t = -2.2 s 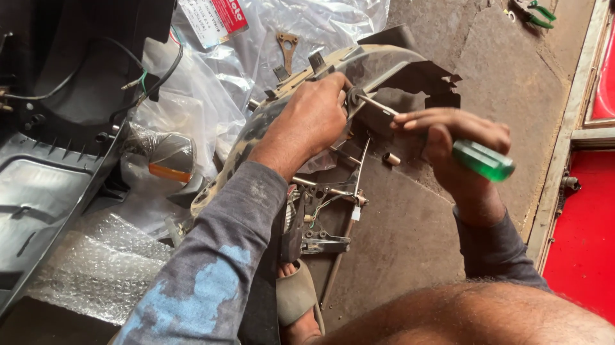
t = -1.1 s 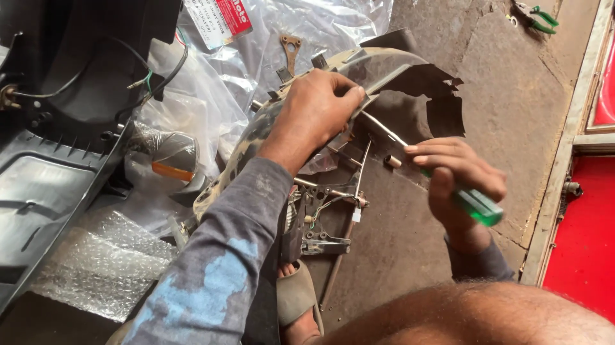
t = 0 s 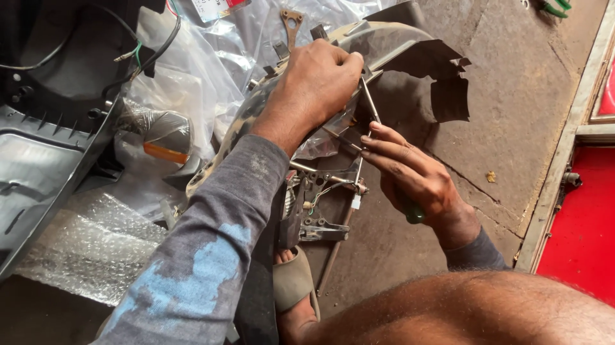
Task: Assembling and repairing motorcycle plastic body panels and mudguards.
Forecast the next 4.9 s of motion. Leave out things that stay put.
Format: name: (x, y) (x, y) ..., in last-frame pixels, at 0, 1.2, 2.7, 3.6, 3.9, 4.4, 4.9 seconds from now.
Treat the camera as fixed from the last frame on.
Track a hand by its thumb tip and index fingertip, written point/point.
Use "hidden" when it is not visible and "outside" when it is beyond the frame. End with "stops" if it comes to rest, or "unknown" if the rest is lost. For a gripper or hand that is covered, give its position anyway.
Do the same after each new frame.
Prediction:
green-handled screwdriver: (396, 172) (432, 141) (450, 135) (421, 158) (422, 155) (451, 127) (430, 137)
old dusty mudguard with number plate: (283, 88) (275, 86) (280, 83) (271, 76) (268, 75) (272, 79) (260, 86)
left hand: (355, 54)/(348, 81) (355, 59)/(352, 65) (365, 62)/(361, 58) (362, 65)/(358, 64) (362, 65)/(355, 66) (362, 64)/(351, 66) (373, 68)/(347, 58)
right hand: (384, 163)/(366, 152) (398, 124)/(382, 120) (429, 100)/(416, 100) (404, 157)/(387, 128) (415, 151)/(389, 128) (466, 109)/(418, 115) (436, 126)/(413, 126)

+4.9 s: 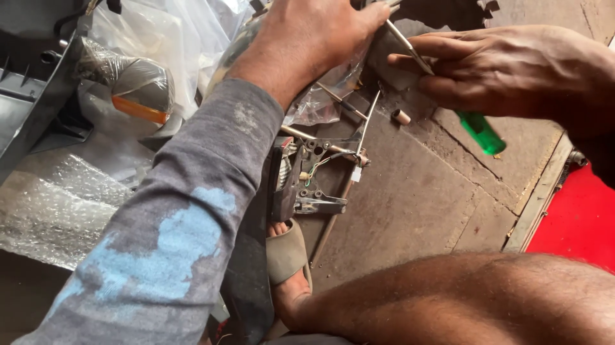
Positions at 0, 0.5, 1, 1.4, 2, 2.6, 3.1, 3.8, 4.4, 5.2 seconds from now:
green-handled screwdriver: (449, 96) (442, 118) (465, 110) (466, 100) (500, 66) (484, 96) (411, 171) (409, 177) stops
old dusty mudguard with number plate: (255, 34) (283, 24) (310, 26) (308, 23) (307, 20) (342, 34) (353, 34) (317, 48) stops
small rubber grommet with metal sleeve: hidden hidden hidden hidden hidden hidden hidden hidden (246, 279) (234, 224)
left hand: (389, 6)/outside outside outside outside/(393, 11) (405, 5)/outside outside (370, 7)/outside (143, 199)/(146, 202) (305, 269)/(284, 257) (219, 239)/(244, 190)
right hand: (456, 84)/(429, 82) (428, 140)/(410, 105) (450, 121)/(458, 77) (449, 114)/(451, 70) (491, 87)/(472, 22) (472, 114)/(471, 121) (407, 170)/(415, 173) (427, 127)/(416, 121) (320, 317)/(288, 278) (281, 261)/(290, 260)

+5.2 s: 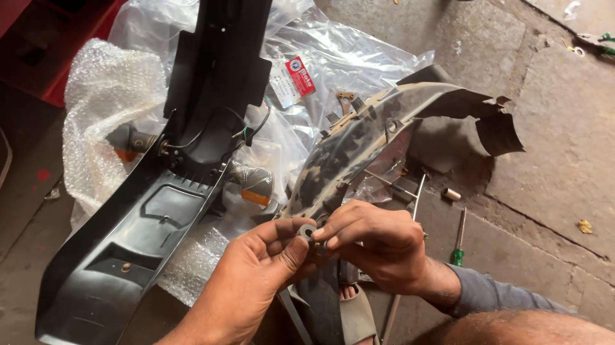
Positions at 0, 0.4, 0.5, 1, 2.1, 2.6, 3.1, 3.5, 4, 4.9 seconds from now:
old dusty mudguard with number plate: (351, 153) (351, 153) (351, 153) (351, 153) (552, 167) (591, 106) (545, 133) (550, 108) (564, 182) (564, 182)
new black mudguard with orange indicators: (200, 149) (200, 149) (200, 149) (204, 126) (207, 166) (249, 179) (262, 175) (247, 199) (232, 199) (197, 184)
small rubber grommet with metal sleeve: (308, 234) (332, 244) (336, 238) (387, 179) hidden hidden hidden hidden (345, 204) hidden
left hand: (302, 240)/(314, 225) (322, 247)/(317, 261) (325, 240)/(317, 253) (284, 99)/(244, 72) (225, 154)/(214, 141) (260, 182)/(254, 152) (269, 190)/(260, 171) (287, 206)/(284, 191) (298, 201)/(287, 188) (275, 158)/(270, 141)
right hand: (331, 252)/(334, 245) (337, 257)/(319, 241) (339, 253)/(322, 236) (389, 186)/(379, 185) (603, 145)/(603, 142) outside outside (600, 148)/(588, 142) (348, 211)/(343, 203) (297, 158)/(287, 151)

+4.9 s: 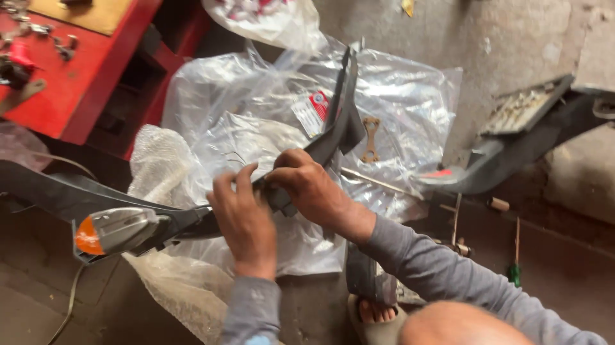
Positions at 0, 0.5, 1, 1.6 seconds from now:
new black mudguard with orange indicators: (216, 216) (205, 228) (218, 226) (204, 239)
left hand: (260, 183)/(252, 171) (240, 191)/(261, 194) (269, 183)/(286, 181) (262, 194)/(279, 186)
right hand: (280, 178)/(269, 175) (252, 207)/(254, 204) (264, 193)/(267, 192) (270, 190)/(274, 178)

